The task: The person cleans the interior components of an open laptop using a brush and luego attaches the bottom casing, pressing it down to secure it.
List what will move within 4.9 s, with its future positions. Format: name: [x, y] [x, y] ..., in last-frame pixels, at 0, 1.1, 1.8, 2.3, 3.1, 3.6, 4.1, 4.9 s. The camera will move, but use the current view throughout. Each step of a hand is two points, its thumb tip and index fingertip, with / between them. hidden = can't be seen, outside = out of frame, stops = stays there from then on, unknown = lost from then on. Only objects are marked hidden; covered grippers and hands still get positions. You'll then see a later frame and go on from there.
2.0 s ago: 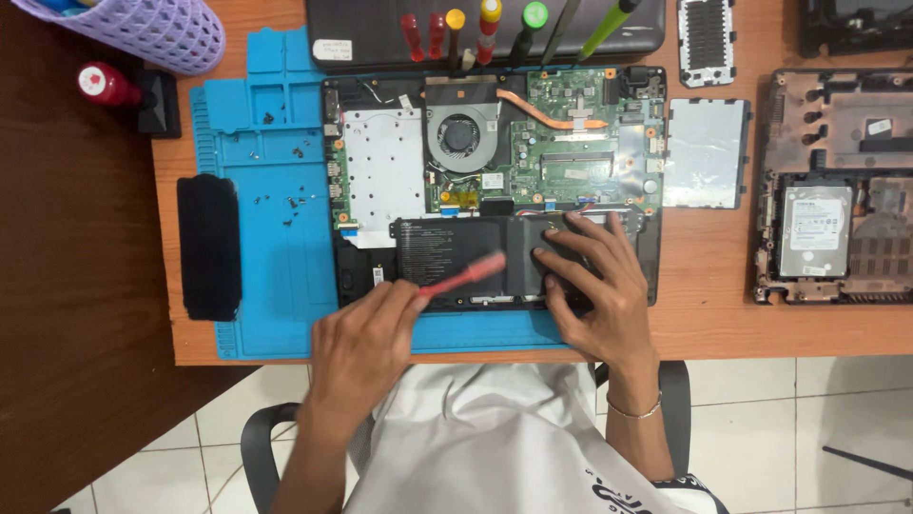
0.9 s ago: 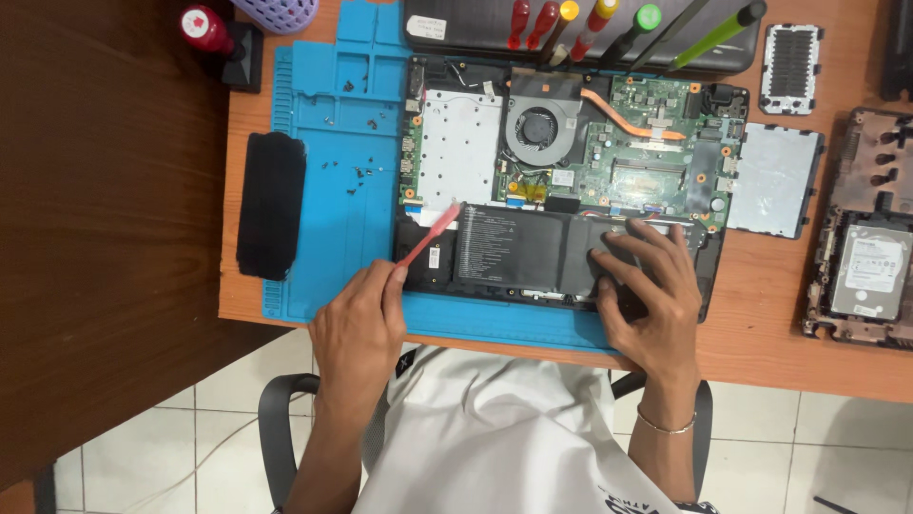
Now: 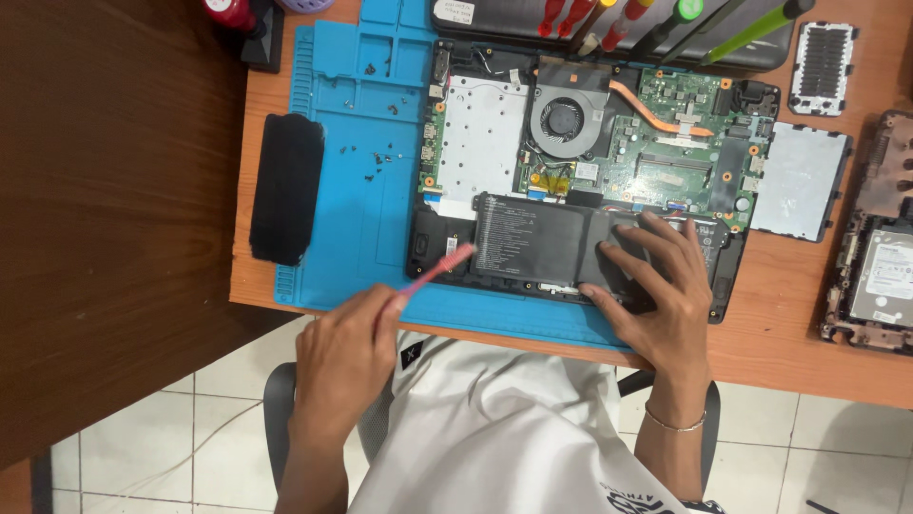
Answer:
pink-red toothbrush: [408, 291] [436, 296] [558, 286] [565, 293] [664, 321] [686, 321] [715, 325] [722, 341]
left hand: [395, 300]/[391, 311] [422, 302]/[419, 299] [542, 307]/[532, 297] [544, 322]/[527, 304] [511, 286]/[501, 290] [535, 251]/[522, 254] [549, 237]/[534, 242] [547, 235]/[534, 240]
right hand: [584, 287]/[603, 251] [589, 290]/[606, 259] [587, 301]/[594, 276] [573, 309]/[584, 278] [637, 277]/[658, 273] [668, 297]/[687, 282] [683, 297]/[715, 287] [695, 310]/[730, 302]

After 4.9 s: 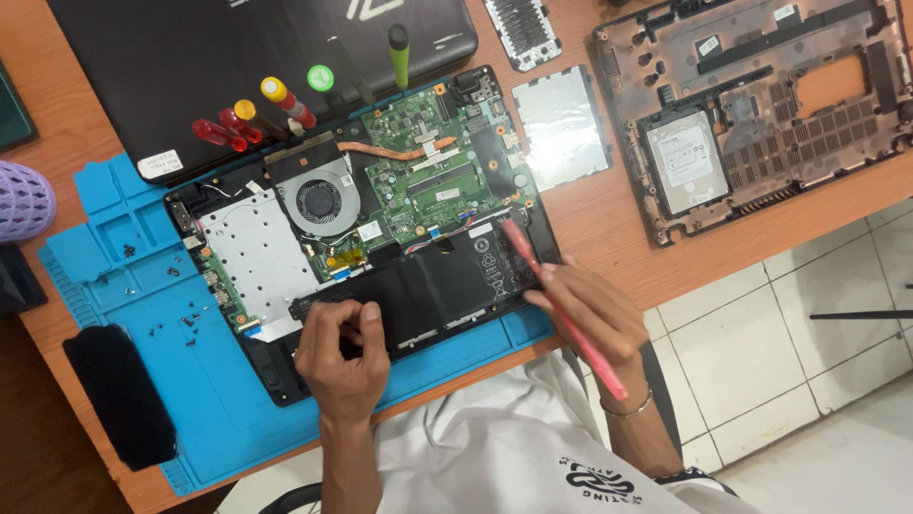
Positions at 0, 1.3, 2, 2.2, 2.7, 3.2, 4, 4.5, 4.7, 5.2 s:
pink-red toothbrush: [561, 306] [574, 288] [574, 295] [569, 286] [561, 279] [582, 282] [593, 282] [585, 271] [596, 268] [578, 251]
right hand: [530, 288]/[544, 271] [542, 275]/[561, 249] [539, 285]/[559, 257] [544, 276]/[556, 253] [537, 262]/[544, 245] [553, 262]/[567, 245] [564, 265]/[576, 244] [556, 255]/[575, 239] [565, 246]/[586, 231] [550, 241]/[569, 212]

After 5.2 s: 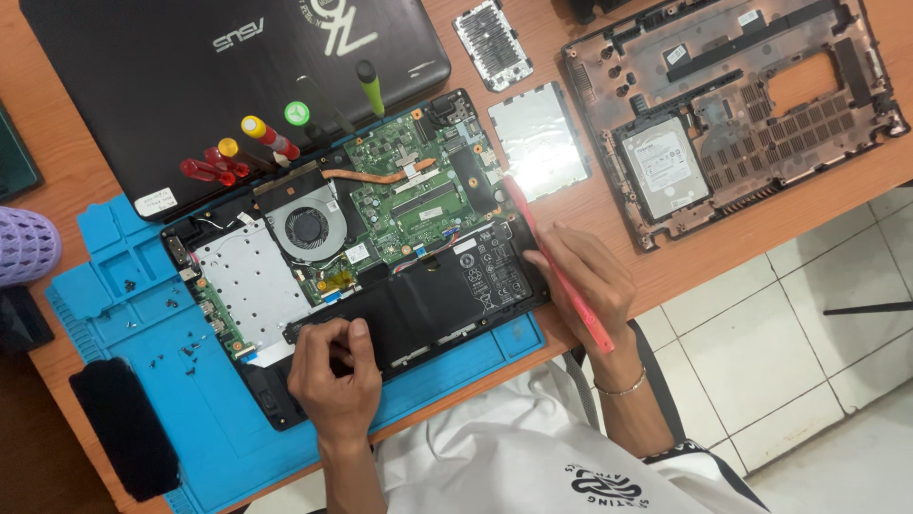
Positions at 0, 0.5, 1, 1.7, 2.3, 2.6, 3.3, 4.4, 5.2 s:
pink-red toothbrush: [556, 264] [563, 260] [565, 285] [573, 294] [576, 296] [569, 296] [561, 287] [556, 226] [539, 214]
left hand: [358, 320]/[350, 331] [358, 318]/[353, 331] [358, 320]/[351, 333] [360, 319]/[352, 332] [359, 319]/[351, 333] [359, 320]/[351, 332] [358, 320]/[349, 332] [359, 319]/[350, 331] [387, 288]/[370, 247]
right hand: [529, 256]/[543, 227] [531, 244]/[549, 225] [537, 270]/[549, 248] [542, 279]/[559, 258] [543, 282]/[559, 264] [540, 282]/[550, 264] [529, 276]/[540, 258] [529, 237]/[521, 222] [519, 225]/[508, 215]

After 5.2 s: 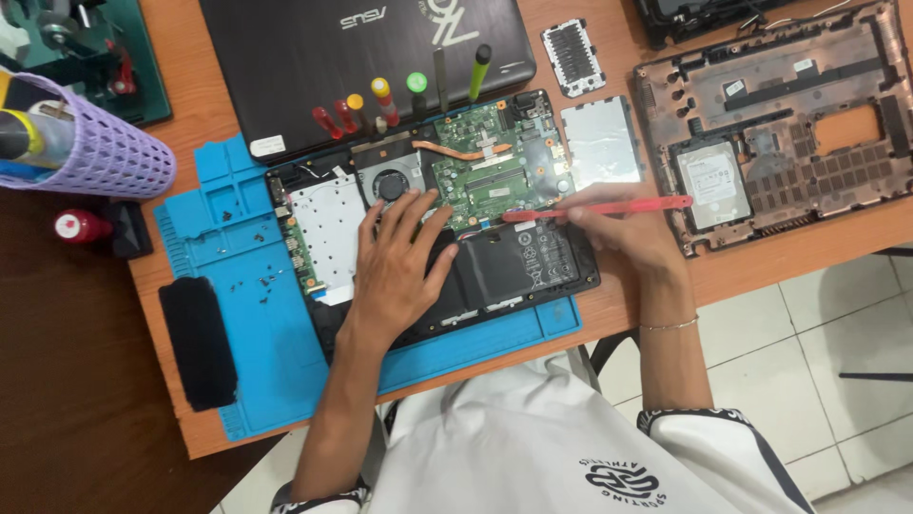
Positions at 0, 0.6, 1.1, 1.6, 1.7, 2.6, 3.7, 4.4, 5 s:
pink-red toothbrush: [595, 210] [599, 211] [604, 202] [602, 206] [595, 200] [575, 194] [545, 197] [556, 197] [569, 195]
left hand: [452, 250]/[447, 210] [442, 249]/[439, 214] [446, 249]/[445, 214] [459, 250]/[457, 219] [457, 252]/[457, 220] [455, 245]/[453, 213] [434, 239]/[439, 205] stops
right hand: [575, 216]/[565, 208] [572, 219]/[567, 212] [580, 211]/[571, 207] [571, 215]/[574, 204] [566, 208]/[567, 202] [549, 197]/[548, 196] [520, 203]/[519, 202] [530, 201]/[527, 199] [545, 198]/[541, 196]

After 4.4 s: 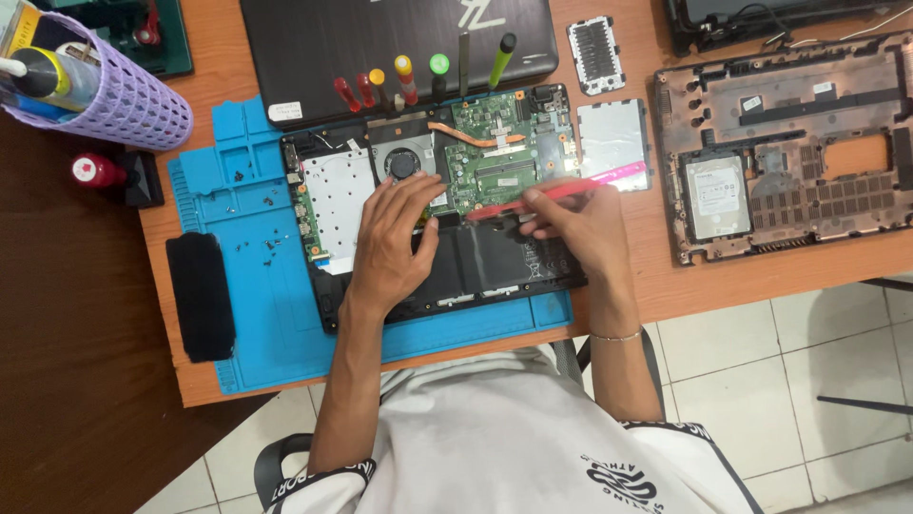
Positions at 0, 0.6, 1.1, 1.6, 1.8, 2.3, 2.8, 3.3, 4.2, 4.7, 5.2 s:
pink-red toothbrush: [556, 193] [569, 192] [565, 190] [547, 189] [558, 179] [559, 142] [554, 145] [557, 149] [564, 171] [549, 182] [509, 205]
left hand: [432, 221]/[442, 188] [430, 219]/[440, 188] [428, 221]/[438, 188] [429, 222]/[435, 189] [430, 222]/[438, 190] [429, 221]/[439, 190] [428, 221]/[438, 190] [427, 222]/[437, 191] [431, 221]/[441, 190] [424, 218]/[434, 190] [401, 215]/[404, 183]
right hand: [530, 194]/[527, 191] [545, 192]/[542, 190] [541, 191]/[539, 188] [524, 190]/[521, 188] [536, 181]/[534, 179] [537, 148]/[536, 145] [532, 149]/[531, 149] [540, 147]/[532, 150] [587, 163]/[612, 159] [565, 189]/[571, 179] [512, 206]/[528, 201]

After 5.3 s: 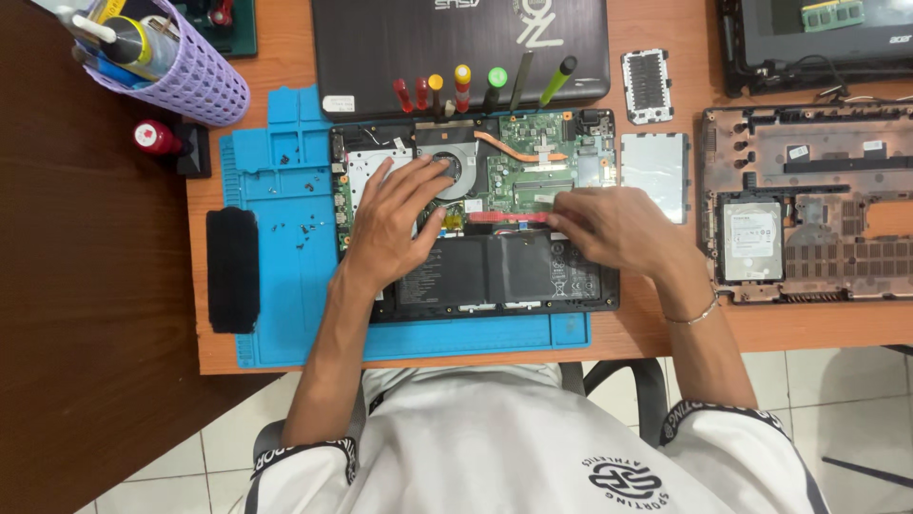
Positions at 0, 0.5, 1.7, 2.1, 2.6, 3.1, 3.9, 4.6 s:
pink-red toothbrush: [549, 217] [546, 206] [543, 205] [542, 207] [581, 205] [597, 197] [588, 197] [608, 201]
left hand: [439, 211]/[447, 181] [440, 210]/[450, 182] [436, 209]/[445, 182] [437, 209]/[445, 181] [442, 204]/[451, 175] [483, 180]/[495, 158] [487, 182]/[498, 165] [489, 183]/[500, 165]
right hand: [550, 219]/[561, 214] [544, 209]/[565, 208] [543, 210]/[560, 211] [540, 208]/[556, 206] [579, 209]/[589, 204] [591, 202]/[609, 206] [589, 201]/[599, 200] [613, 204]/[627, 214]

